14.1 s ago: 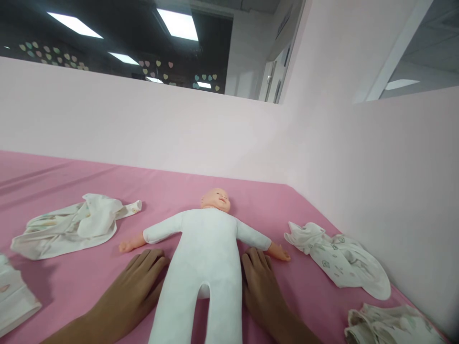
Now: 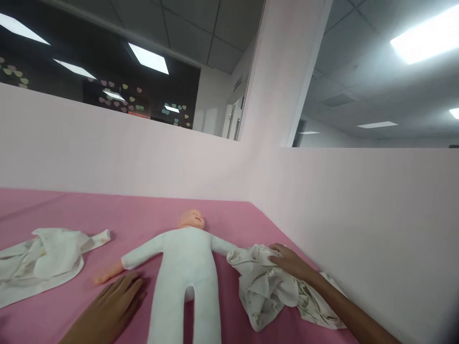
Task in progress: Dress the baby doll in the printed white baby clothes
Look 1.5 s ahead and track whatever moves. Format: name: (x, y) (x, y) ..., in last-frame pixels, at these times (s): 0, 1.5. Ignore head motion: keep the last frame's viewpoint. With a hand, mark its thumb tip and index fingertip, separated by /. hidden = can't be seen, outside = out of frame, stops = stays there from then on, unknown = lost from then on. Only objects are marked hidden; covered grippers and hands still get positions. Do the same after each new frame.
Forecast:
printed white baby garment: (264, 283) (257, 269)
left hand: (139, 295)/(147, 282) (220, 256)/(214, 218)
right hand: (271, 253)/(268, 246) (246, 196)/(233, 187)

